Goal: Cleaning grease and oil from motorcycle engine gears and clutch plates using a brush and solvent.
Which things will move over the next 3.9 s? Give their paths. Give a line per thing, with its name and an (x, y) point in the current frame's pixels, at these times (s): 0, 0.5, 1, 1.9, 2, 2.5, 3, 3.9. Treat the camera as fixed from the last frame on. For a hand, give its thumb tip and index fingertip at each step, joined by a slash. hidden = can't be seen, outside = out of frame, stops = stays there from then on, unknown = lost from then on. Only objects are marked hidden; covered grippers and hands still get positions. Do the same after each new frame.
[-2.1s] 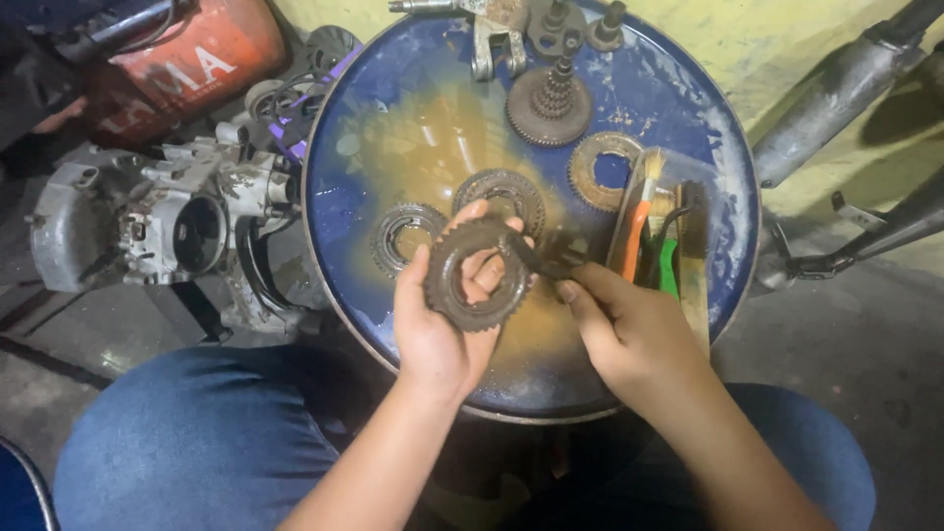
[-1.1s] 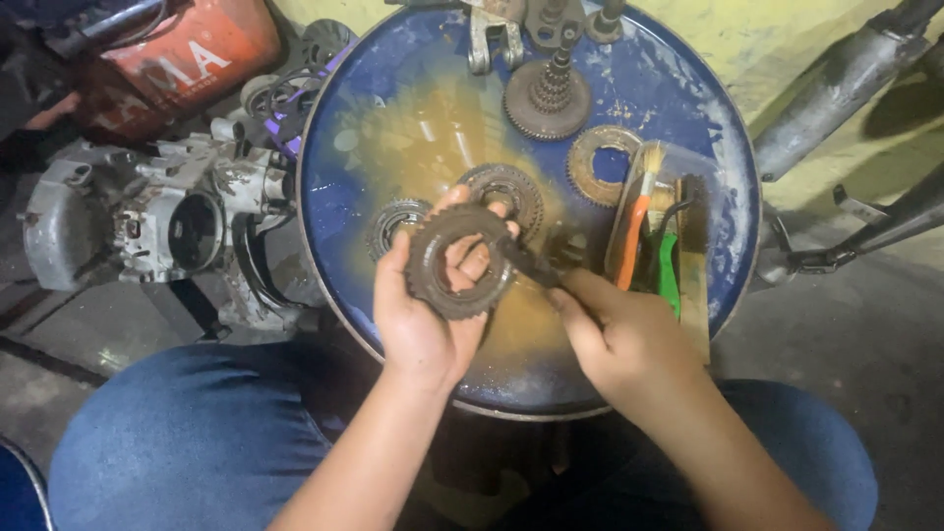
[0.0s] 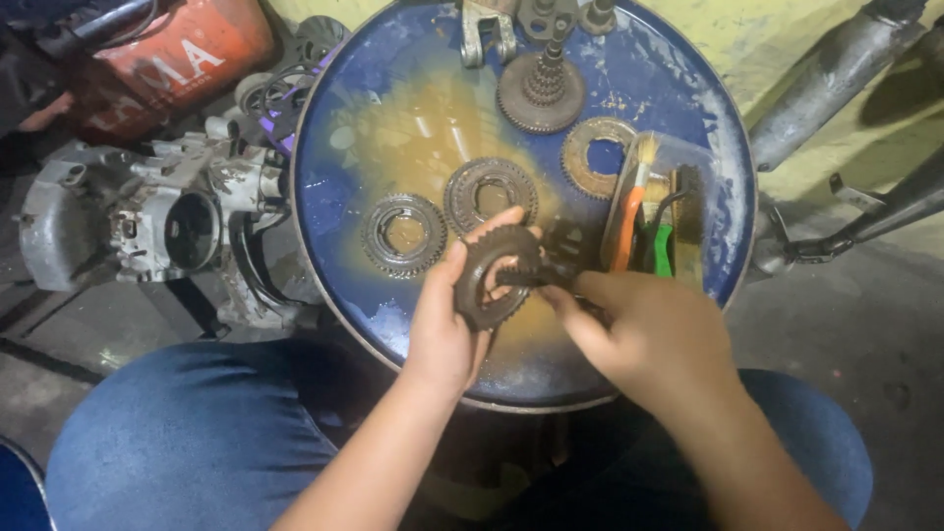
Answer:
dark metal ring gear: (497, 277) (519, 286) (481, 268) (500, 280) (494, 277) (478, 270) (478, 271) (504, 284)
small black scrub brush: (549, 277) (550, 290) (557, 269) (560, 269) (558, 268) (557, 280) (555, 288) (556, 296)
left hand: (462, 245)/(517, 215) (484, 249)/(537, 228) (434, 230)/(489, 206) (471, 243)/(513, 223) (460, 237)/(507, 220) (427, 228)/(487, 211) (416, 225)/(490, 213) (451, 236)/(528, 229)
right hand: (549, 297)/(594, 336) (551, 301)/(575, 326) (565, 286)/(571, 294) (565, 286)/(577, 309) (569, 285)/(580, 310) (568, 300)/(581, 314) (563, 304)/(563, 316) (569, 313)/(567, 312)

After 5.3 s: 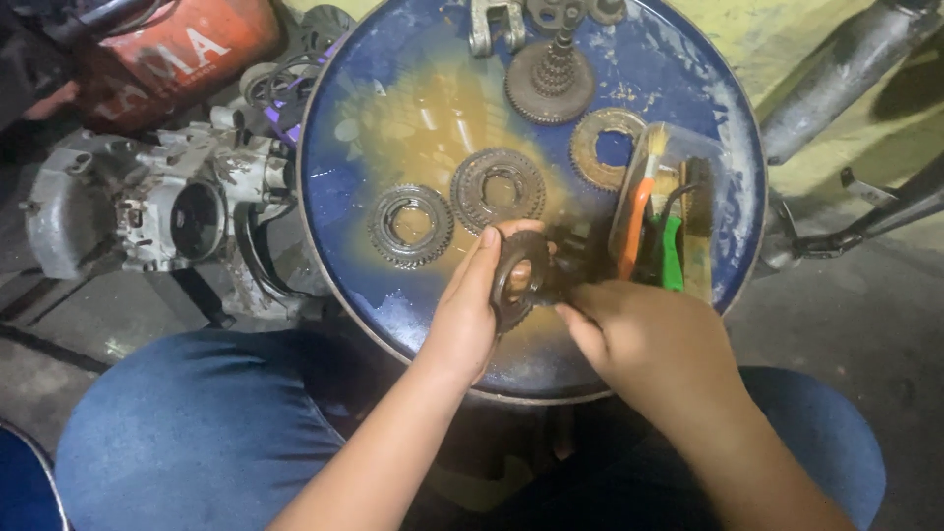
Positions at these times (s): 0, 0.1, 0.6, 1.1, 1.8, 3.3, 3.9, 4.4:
small black scrub brush: (558, 298) (570, 272) (557, 303) (563, 280) (576, 264) (568, 258) (573, 257) (546, 291)
right hand: (566, 312)/(576, 317) (577, 289)/(591, 299) (559, 311)/(570, 319) (558, 293)/(566, 301) (581, 277)/(587, 279) (571, 272)/(580, 279) (577, 272)/(577, 270) (548, 308)/(559, 308)

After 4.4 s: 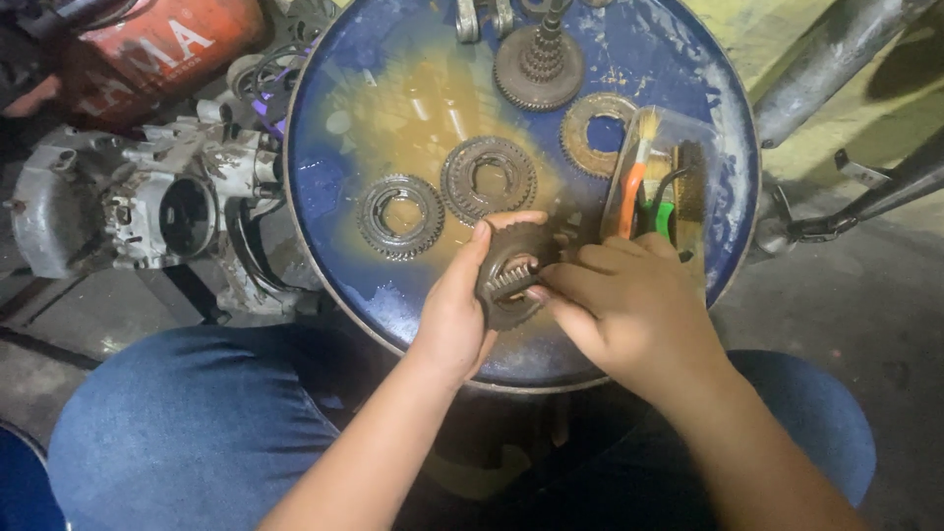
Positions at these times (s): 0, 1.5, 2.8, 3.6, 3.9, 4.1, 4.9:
dark metal ring gear: (516, 276) (470, 279) (461, 263) stops
small black scrub brush: (534, 279) (688, 188) (679, 184) (668, 183) stops
orange-handled paintbrush: (636, 174) (636, 174) (636, 174) (636, 174) (636, 177) (639, 180) (685, 137)
left hand: (483, 223)/(540, 219) (478, 231)/(460, 270) (469, 244)/(475, 253) (459, 241)/(466, 242) (458, 242)/(465, 243) (455, 242)/(462, 243) (450, 242)/(451, 238)
right hand: (539, 296)/(550, 296) (674, 223)/(677, 203) (682, 192)/(700, 203) (603, 246)/(633, 209) (600, 270)/(620, 206) (608, 270)/(628, 211) (726, 173)/(710, 155)

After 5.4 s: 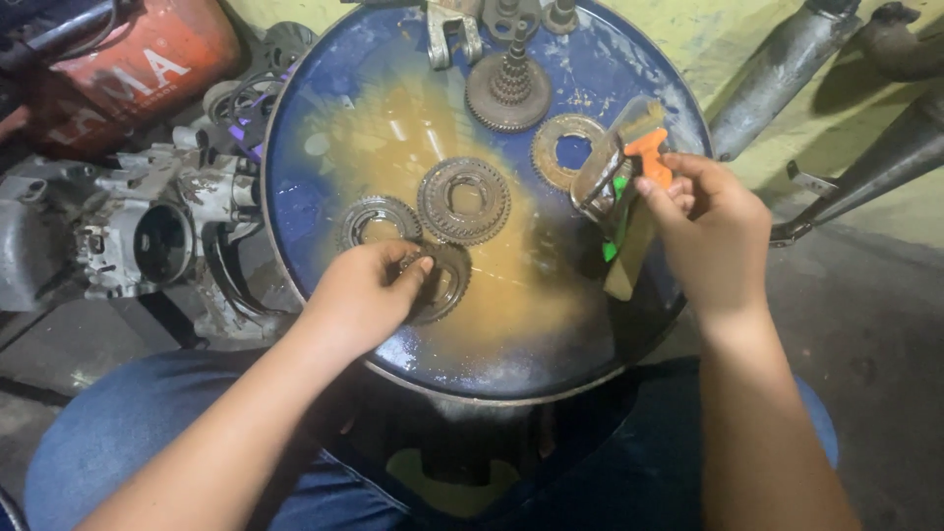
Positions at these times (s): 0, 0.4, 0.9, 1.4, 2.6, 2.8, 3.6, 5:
orange-handled paintbrush: (647, 150) (638, 157) (620, 189) (630, 204) (521, 247) (522, 247) (524, 275) (518, 258)
left hand: (426, 261)/(417, 251) (426, 261)/(422, 254) (423, 261)/(421, 254) (411, 264)/(416, 259) (423, 255)/(440, 255) (420, 252)/(434, 249) stops
right hand: (644, 188)/(666, 163) (681, 169)/(681, 152) (673, 170)/(656, 165) (638, 177)/(633, 192) (542, 242)/(537, 237) (546, 242)/(537, 239) (538, 257)/(529, 269) (545, 240)/(534, 252)

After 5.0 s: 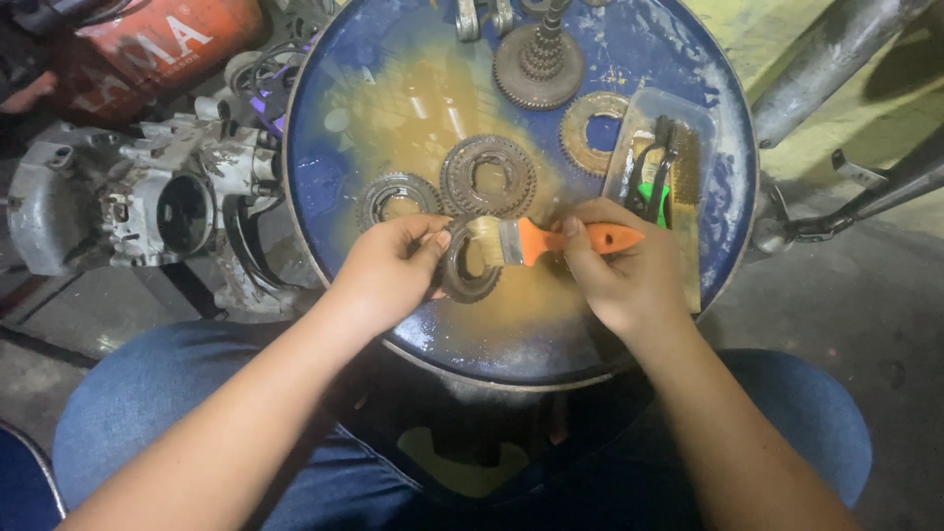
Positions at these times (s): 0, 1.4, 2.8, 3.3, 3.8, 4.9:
orange-handled paintbrush: (543, 240) (545, 256) (552, 266) (559, 250) stops
right hand: (573, 222)/(561, 235) (567, 234)/(562, 242) (576, 232)/(567, 251) (593, 216)/(580, 234) (581, 220)/(574, 233) (582, 216)/(577, 223)

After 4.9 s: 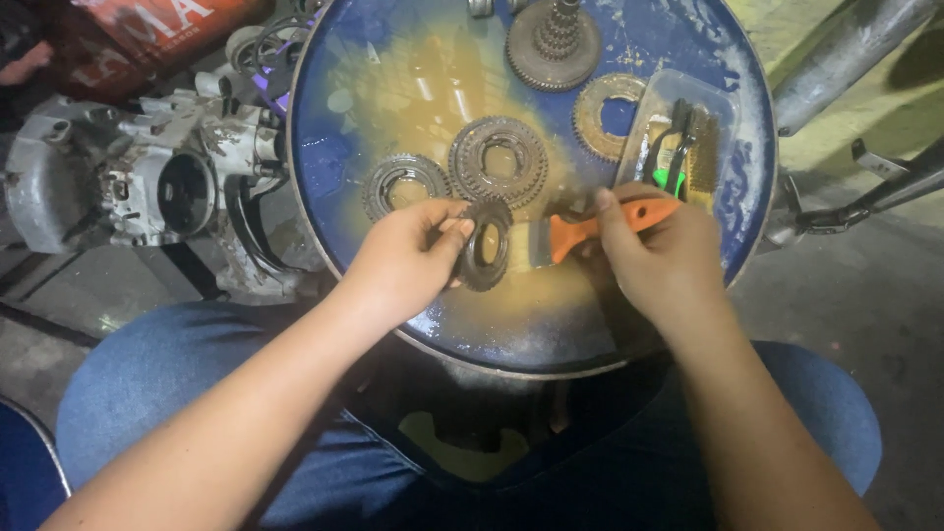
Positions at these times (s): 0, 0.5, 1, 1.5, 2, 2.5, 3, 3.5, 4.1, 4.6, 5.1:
orange-handled paintbrush: (572, 233) (567, 248) (564, 241) (563, 234) (569, 259) (572, 237) (558, 252) (571, 230) (583, 227) (607, 208) (610, 203)
left hand: (465, 229)/(473, 217) (464, 229)/(472, 216) (464, 232)/(472, 219) (463, 231)/(471, 219) (467, 233)/(474, 218) (466, 231)/(472, 217) (469, 232)/(474, 220) (468, 230)/(475, 220) (468, 230)/(474, 218) (473, 234)/(481, 211) (476, 248)/(501, 228)
right hand: (596, 203)/(590, 209) (587, 211)/(583, 227) (595, 209)/(581, 222) (588, 207)/(583, 222) (589, 227)/(582, 246) (602, 202)/(593, 227) (581, 219)/(576, 235) (579, 215)/(584, 221) (594, 216)/(594, 217) (635, 196)/(618, 202) (640, 195)/(627, 198)

